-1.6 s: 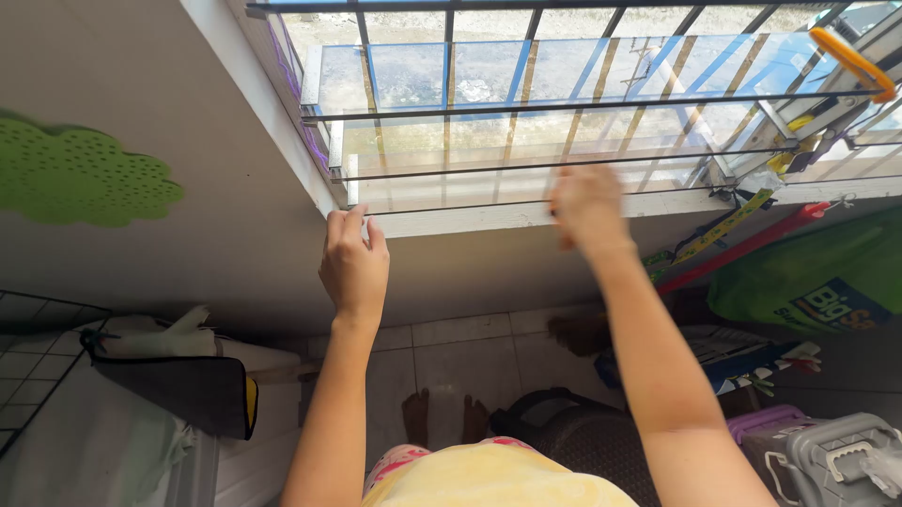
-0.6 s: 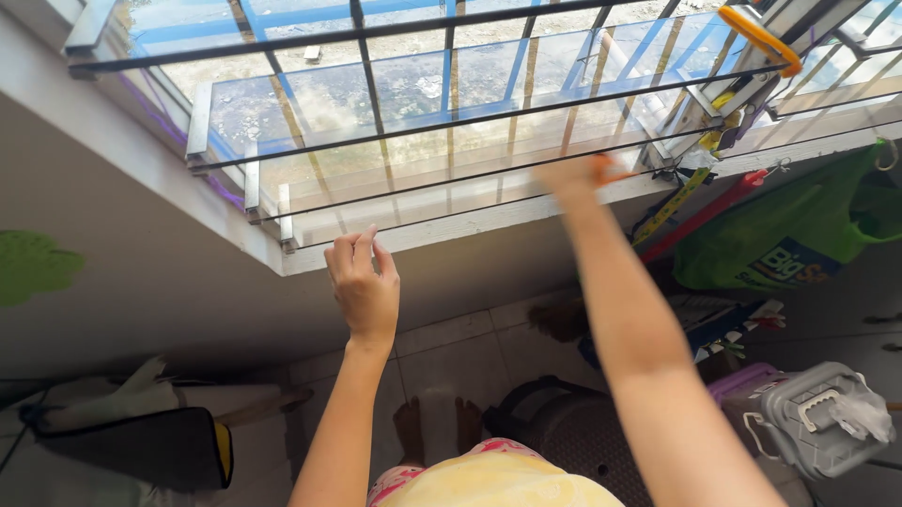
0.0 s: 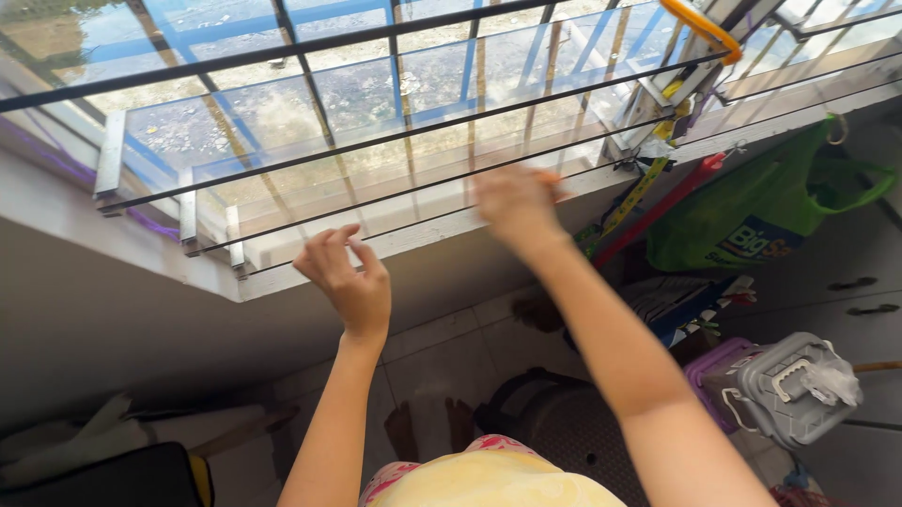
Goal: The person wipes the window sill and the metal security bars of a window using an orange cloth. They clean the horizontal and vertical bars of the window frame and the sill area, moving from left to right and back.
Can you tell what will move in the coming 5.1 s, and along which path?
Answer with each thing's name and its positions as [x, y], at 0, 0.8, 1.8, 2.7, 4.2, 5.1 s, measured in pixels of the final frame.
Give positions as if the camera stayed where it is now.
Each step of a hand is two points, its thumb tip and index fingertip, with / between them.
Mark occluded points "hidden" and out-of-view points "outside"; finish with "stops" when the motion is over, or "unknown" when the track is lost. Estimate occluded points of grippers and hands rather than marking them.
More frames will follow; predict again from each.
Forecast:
orange cloth with white spots: [547, 182] [626, 174] [618, 155] [602, 235] [561, 202] [566, 194]
left hand: [354, 242]/[356, 230] [460, 219]/[454, 205] [457, 222]/[454, 213] stops
right hand: [498, 203]/[494, 196] [556, 171]/[565, 165] [550, 115]/[553, 88] [614, 191]/[627, 173] [602, 180]/[586, 168] [604, 167]/[591, 148]

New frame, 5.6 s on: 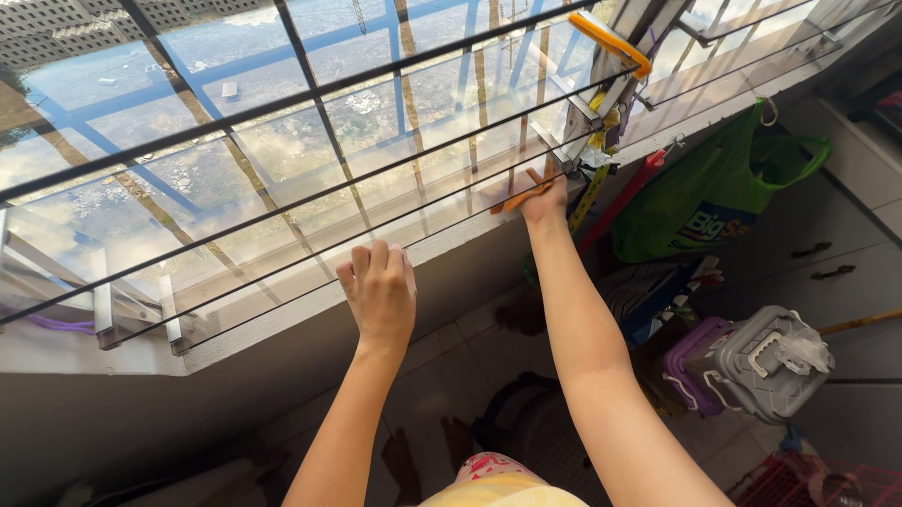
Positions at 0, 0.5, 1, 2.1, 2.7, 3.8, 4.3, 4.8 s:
orange cloth with white spots: [521, 197] [532, 206] [522, 206] [461, 246] [453, 258] [495, 216] [414, 252] [314, 297]
left hand: [405, 258]/[400, 256] [405, 256]/[401, 259] [414, 260]/[402, 263] [413, 264]/[400, 258] [411, 266]/[402, 250] [237, 330]/[226, 328] [229, 335]/[222, 333] [233, 339]/[220, 331]
right hand: [556, 167]/[542, 151] [567, 176]/[546, 160] [554, 176]/[529, 163] [486, 211]/[466, 209] [467, 227]/[443, 225] [517, 186]/[499, 170] [433, 213]/[408, 206] [316, 257]/[297, 251]

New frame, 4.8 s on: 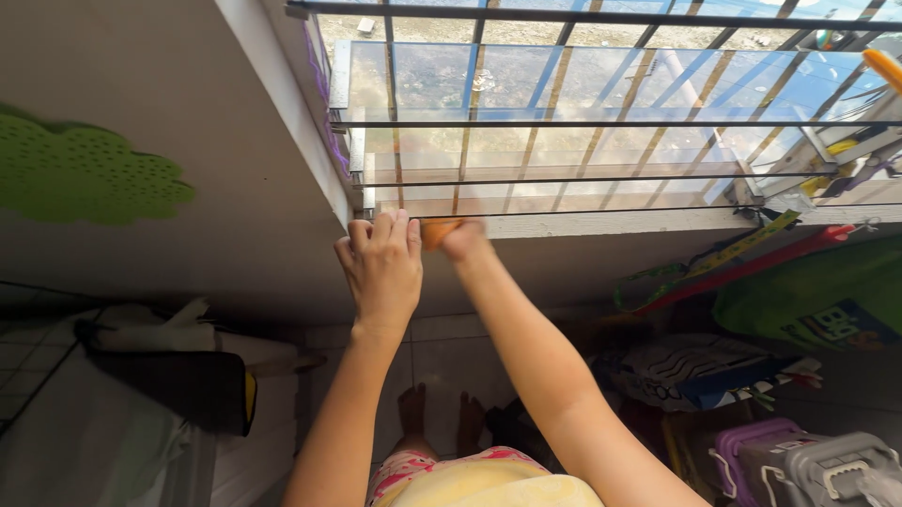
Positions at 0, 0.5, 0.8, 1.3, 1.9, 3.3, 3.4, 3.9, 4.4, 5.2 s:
orange cloth with white spots: [440, 231] [530, 222] [423, 222] [432, 227] [443, 242] [729, 260] [748, 237] [600, 218] [477, 203] [445, 246]
left hand: [416, 225]/[404, 215] [411, 234]/[395, 214] [412, 236]/[395, 214] [413, 234]/[395, 213] [414, 229]/[395, 214] [385, 237]/[380, 212] [371, 238]/[362, 212] [370, 236]/[356, 213] [364, 240]/[354, 216] [348, 253]/[342, 230]
right hand: [457, 196]/[443, 185] [559, 195]/[542, 175] [438, 183]/[417, 180] [441, 205]/[413, 199] [462, 223]/[436, 212] [790, 266]/[766, 231] [806, 233]/[783, 204] [699, 163]/[700, 154] [434, 188]/[426, 151] [382, 179]/[384, 180]

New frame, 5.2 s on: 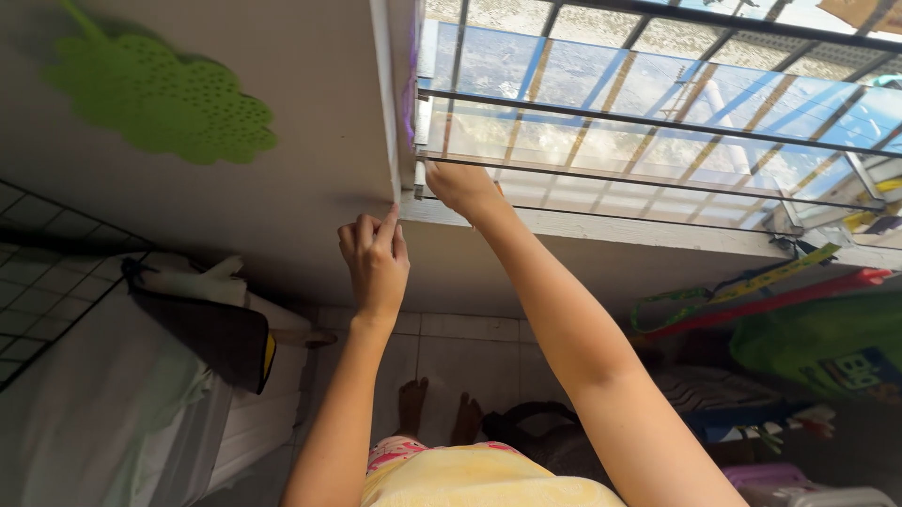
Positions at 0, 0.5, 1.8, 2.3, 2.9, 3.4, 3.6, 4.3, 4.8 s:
orange cloth with white spots: [493, 235] [466, 266] [489, 287] [533, 295] [529, 315] [477, 282] [473, 256] [479, 207] [501, 213]
left hand: [399, 230]/[398, 206] [405, 233]/[407, 216] [468, 290]/[453, 252] [495, 308]/[499, 295] [506, 315]/[502, 283] [465, 259]/[471, 246] [433, 233]/[432, 214] [404, 227]/[404, 204] [419, 221]/[415, 197]
right hand: [439, 165]/[439, 166] [477, 260]/[453, 246] [517, 266]/[525, 260] [524, 250]/[523, 251] [542, 274]/[521, 258] [503, 301]/[515, 250] [488, 234]/[492, 210] [483, 190]/[482, 196] [509, 212]/[510, 213]

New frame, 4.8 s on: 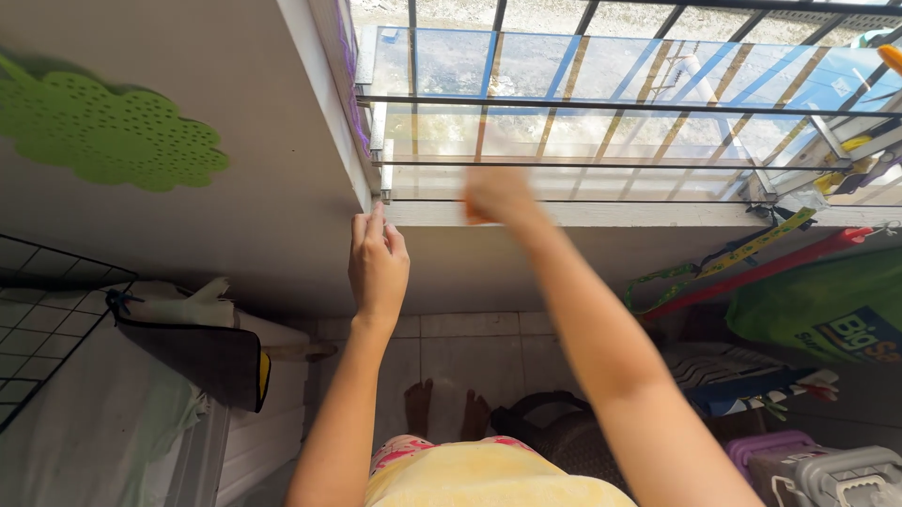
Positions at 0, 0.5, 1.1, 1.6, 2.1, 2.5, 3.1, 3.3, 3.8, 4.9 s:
orange cloth with white spots: [475, 210] [543, 197] [387, 207] [598, 197] [553, 192] [678, 193] [703, 302] [664, 308] [642, 295] [674, 236]
left hand: [388, 227]/[382, 203] [385, 231]/[376, 206] [381, 238]/[373, 212] [445, 231]/[447, 206] [495, 229]/[506, 203] [526, 235]/[540, 215] [579, 257]/[592, 244] [627, 274]/[619, 252] [643, 270]/[637, 259] [536, 252]/[553, 225]
right hand: [483, 208]/[483, 209] [535, 201]/[539, 201] [398, 171]/[392, 138] [588, 210]/[591, 188] [565, 199]/[561, 197] [696, 181]/[702, 165] [724, 270]/[715, 252] [696, 279]/[689, 262] [673, 301]/[685, 279] [676, 212]/[683, 200]

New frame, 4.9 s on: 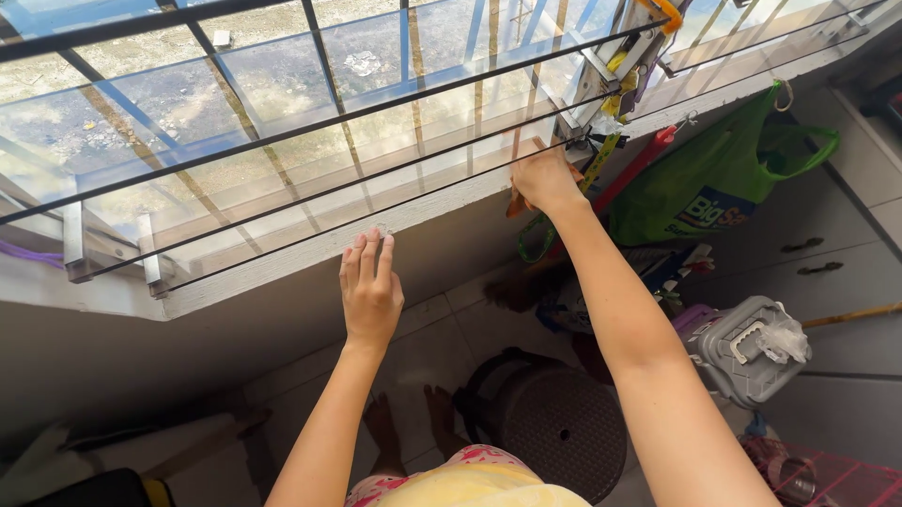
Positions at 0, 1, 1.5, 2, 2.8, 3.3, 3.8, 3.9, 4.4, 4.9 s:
orange cloth with white spots: [524, 197] [564, 163] [543, 164] [540, 156] [532, 175] [479, 188] [436, 201] [373, 223] [465, 182] [269, 252]
left hand: [383, 269]/[387, 238] [387, 267]/[386, 237] [386, 270]/[387, 238] [383, 270]/[385, 239] [385, 270]/[389, 241] [385, 272]/[388, 241] [367, 284]/[370, 254] [326, 290]/[324, 264] [241, 315]/[228, 293] [224, 325]/[200, 292]
right hand: [518, 174]/[522, 159] [523, 173]/[523, 168] [491, 165]/[495, 168] [485, 134]/[496, 111] [487, 139]/[497, 123] [460, 160]/[463, 125] [400, 180]/[399, 168] [357, 191]/[348, 171] [415, 170]/[430, 152] [238, 247]/[233, 213]

